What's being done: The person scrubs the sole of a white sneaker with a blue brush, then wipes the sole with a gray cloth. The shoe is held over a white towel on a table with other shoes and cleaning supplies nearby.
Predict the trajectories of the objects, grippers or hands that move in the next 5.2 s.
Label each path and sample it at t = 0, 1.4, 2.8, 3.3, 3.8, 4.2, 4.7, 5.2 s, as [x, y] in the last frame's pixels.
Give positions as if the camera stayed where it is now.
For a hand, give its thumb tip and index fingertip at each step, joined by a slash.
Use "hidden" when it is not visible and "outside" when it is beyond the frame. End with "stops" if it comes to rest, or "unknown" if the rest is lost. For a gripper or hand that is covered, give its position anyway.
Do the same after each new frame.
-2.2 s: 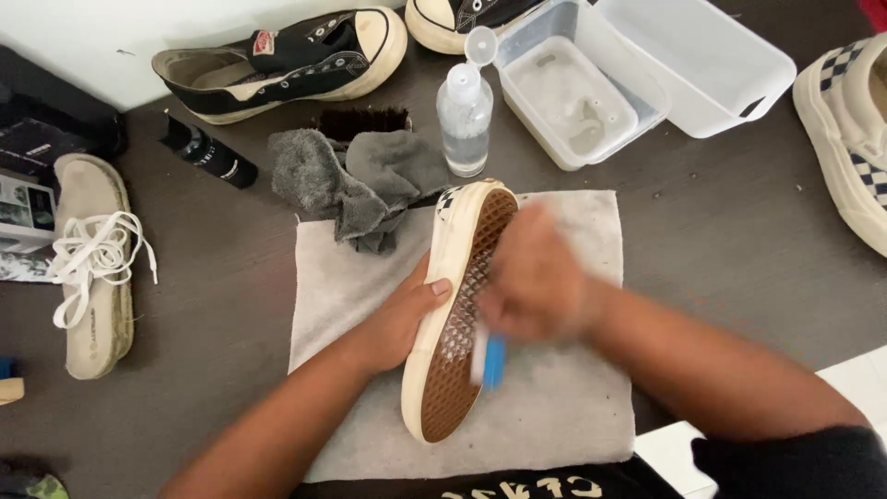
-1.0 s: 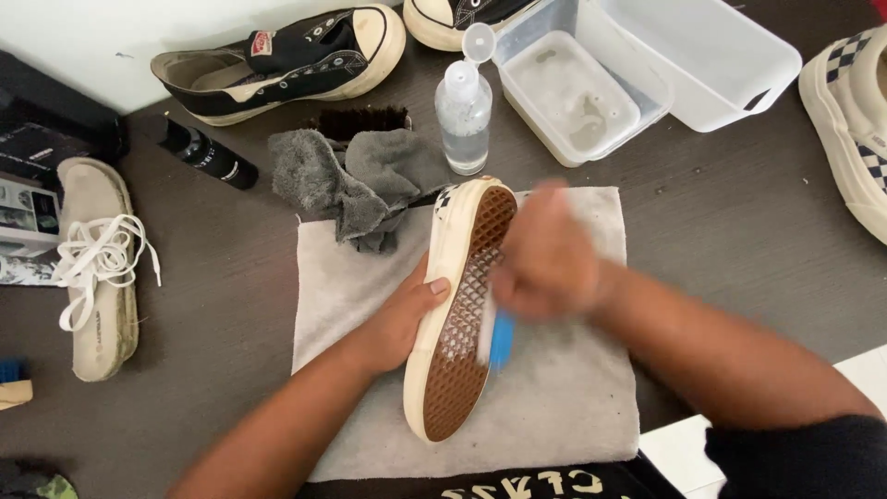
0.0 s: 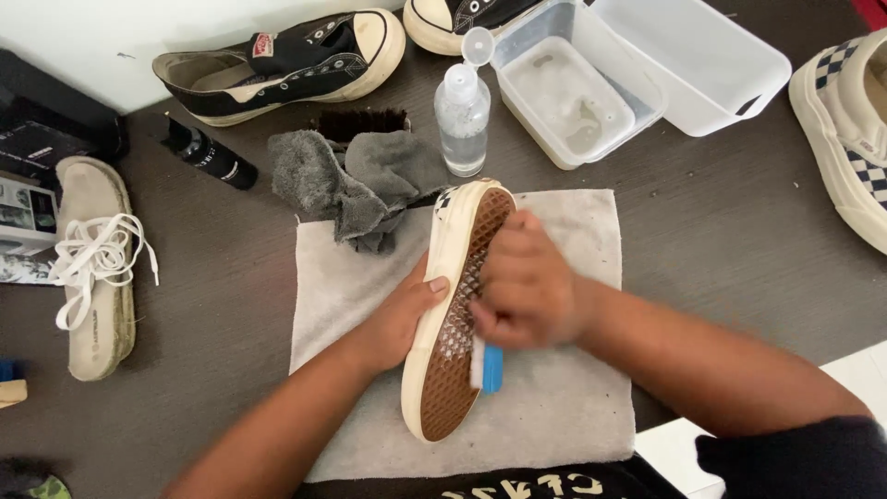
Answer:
blue scrub brush with red handle: [489, 348] [487, 335] [484, 308] [476, 332] [460, 359] [484, 288] [482, 290] [458, 349]
right hand: [466, 302]/[498, 309] [469, 288]/[497, 291] [482, 253]/[501, 266] [471, 273]/[490, 282] [446, 312]/[469, 311] [483, 234]/[502, 244] [485, 228]/[497, 240] [455, 287]/[470, 298]

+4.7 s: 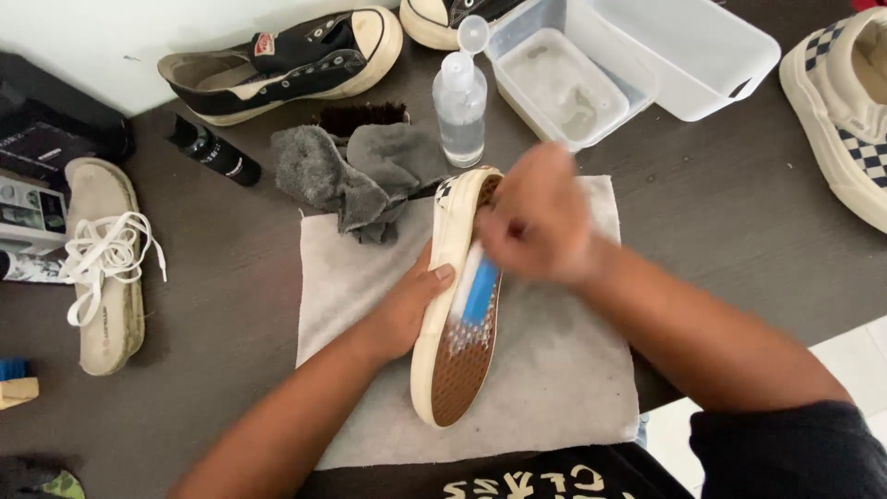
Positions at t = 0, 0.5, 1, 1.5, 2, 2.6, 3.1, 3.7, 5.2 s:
white checkered sneaker with brown sole: [455, 298] [448, 299] [433, 292] [351, 289] [293, 298] [297, 319] [373, 328] [340, 323] [363, 318]
blue scrub brush with red handle: [482, 273] [459, 332] [568, 244] [543, 229] [516, 247] [475, 274] stops
dark gray cloth: [356, 173] [356, 173] [356, 173] [356, 173] [356, 173] [293, 172] [363, 313] [429, 305] [402, 306]
left hand: [456, 268]/[455, 223] [454, 266]/[460, 226] [405, 248]/[454, 229] [285, 256]/[370, 227] [230, 285]/[303, 246] [236, 299]/[314, 270] [330, 280]/[363, 263] [301, 271]/[341, 312] [327, 278]/[375, 268]
right hand: [483, 211]/[495, 223] [455, 269]/[471, 281] [585, 233]/[585, 243] [560, 236]/[560, 232] [434, 258]/[422, 221] [342, 254]/[309, 120] [305, 250]/[282, 228] [325, 414]/[329, 374] [331, 398]/[359, 387]

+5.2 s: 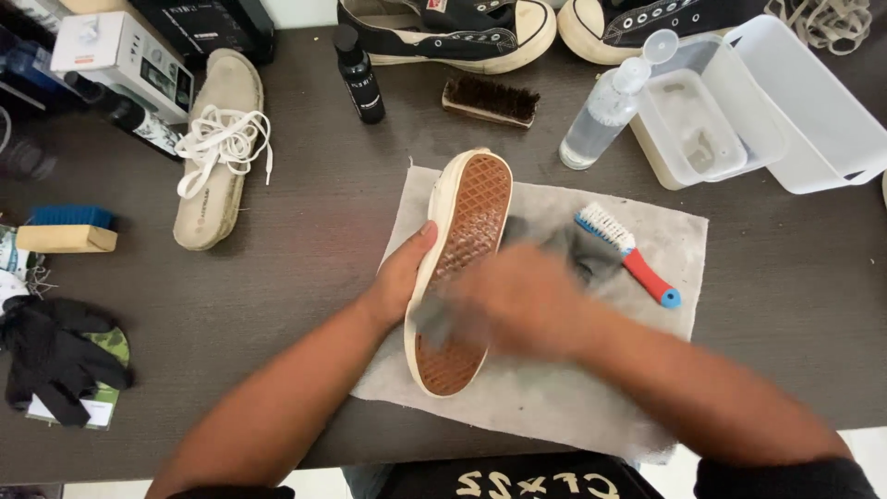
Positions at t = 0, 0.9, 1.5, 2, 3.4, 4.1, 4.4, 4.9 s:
dark gray cloth: [541, 256] [545, 264] [561, 230] [543, 255] [559, 220] [539, 236] [535, 268] [551, 221]
left hand: [438, 221]/[478, 227] [439, 222]/[485, 229] [448, 236]/[483, 221] [441, 239]/[473, 222] [446, 231]/[477, 210] [451, 232]/[485, 213] [448, 229]/[484, 212] [450, 237]/[481, 217]
right hand: [464, 314]/[472, 319] [450, 363]/[472, 357] [473, 265]/[497, 263] [487, 294]/[498, 283] [482, 266]/[486, 252] [483, 263]/[473, 248] [503, 241]/[492, 225] [481, 280]/[478, 273]

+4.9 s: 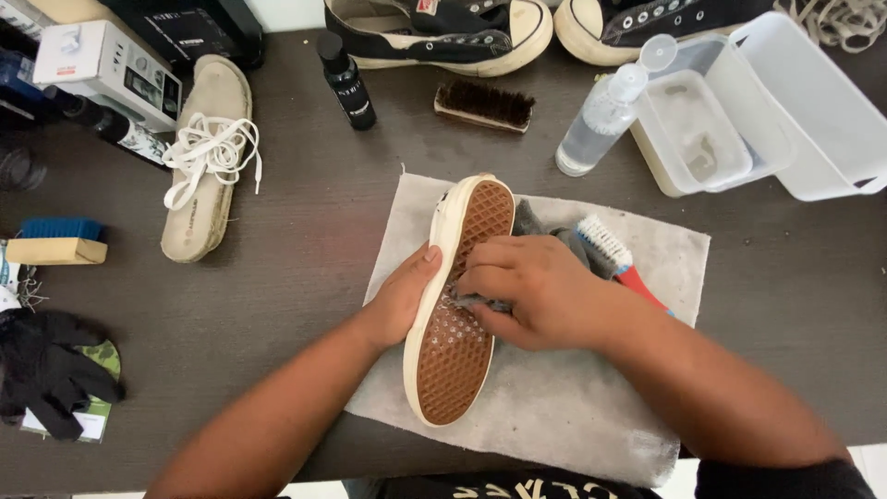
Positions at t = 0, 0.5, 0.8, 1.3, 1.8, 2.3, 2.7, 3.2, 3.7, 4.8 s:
dark gray cloth: [543, 243] [536, 244] [551, 248] [511, 289] [523, 317] [549, 264] [542, 266] [532, 264] [540, 307] [532, 295]
left hand: [440, 257]/[473, 235] [443, 255]/[480, 230] [436, 255]/[473, 234] [446, 257]/[475, 229] [449, 255]/[478, 228] [453, 257]/[479, 227] [446, 257]/[485, 228] [451, 264]/[482, 235] [455, 262]/[491, 235] [442, 248]/[490, 240]
right hand: [470, 306]/[467, 297] [481, 308]/[468, 296] [456, 308]/[456, 300] [471, 295]/[469, 283] [490, 260]/[490, 240] [433, 328]/[462, 322] [427, 380]/[460, 373] [472, 269]/[492, 274] [485, 240]/[500, 250] [492, 283]/[498, 282]

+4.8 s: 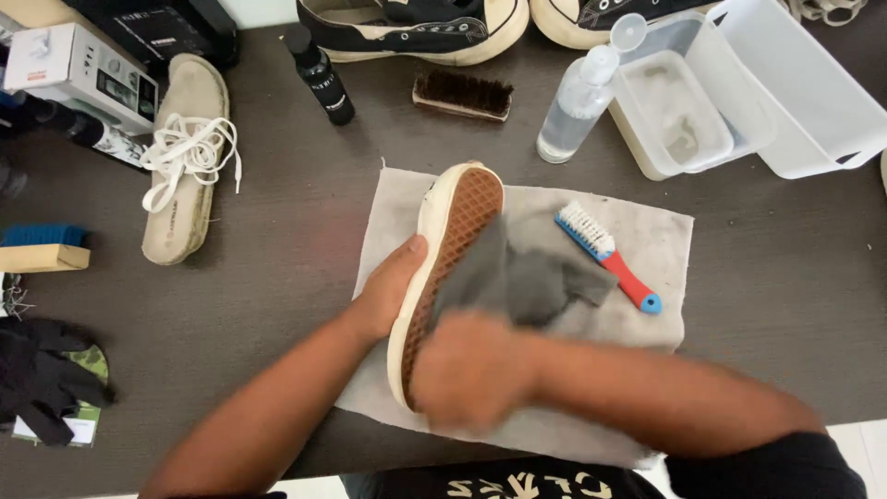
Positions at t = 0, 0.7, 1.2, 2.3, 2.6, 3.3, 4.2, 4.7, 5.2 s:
white checkered sneaker with brown sole: [434, 280] [438, 290] [440, 285] [439, 285] [451, 295] [445, 287] [448, 285] [447, 292] [450, 295]
dark gray cloth: [513, 283] [519, 253] [519, 259] [523, 289] [525, 306] [540, 268] [520, 270] [516, 259] [534, 271]
left hand: [421, 240]/[471, 230] [426, 242]/[474, 236] [424, 235]/[474, 238] [438, 249]/[476, 245] [442, 252]/[476, 237] [442, 250]/[480, 234] [458, 251]/[488, 226] [446, 250]/[479, 234] [445, 252]/[480, 239]
right hand: [471, 273]/[479, 272] [461, 273]/[478, 270] [452, 287]/[473, 275] [477, 255]/[493, 272] [455, 243]/[471, 238] [495, 266]/[502, 281] [414, 340]/[415, 343] [417, 330]/[450, 337] [435, 329]/[450, 331]

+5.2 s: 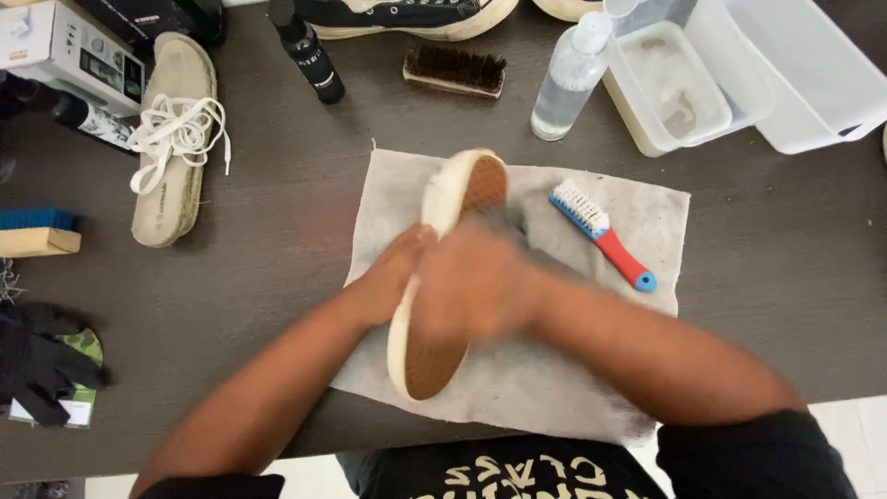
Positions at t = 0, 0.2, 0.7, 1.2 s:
white checkered sneaker with brown sole: [441, 274] [445, 277] [401, 247] [389, 252]
dark gray cloth: [524, 247] [523, 278] [492, 238] [474, 164]
left hand: [434, 231]/[471, 217] [434, 230]/[470, 208] [356, 208]/[425, 193] [344, 215]/[415, 200]
right hand: [423, 307]/[440, 309] [485, 172]/[509, 193] [501, 308]/[479, 216] [507, 184]/[479, 106]

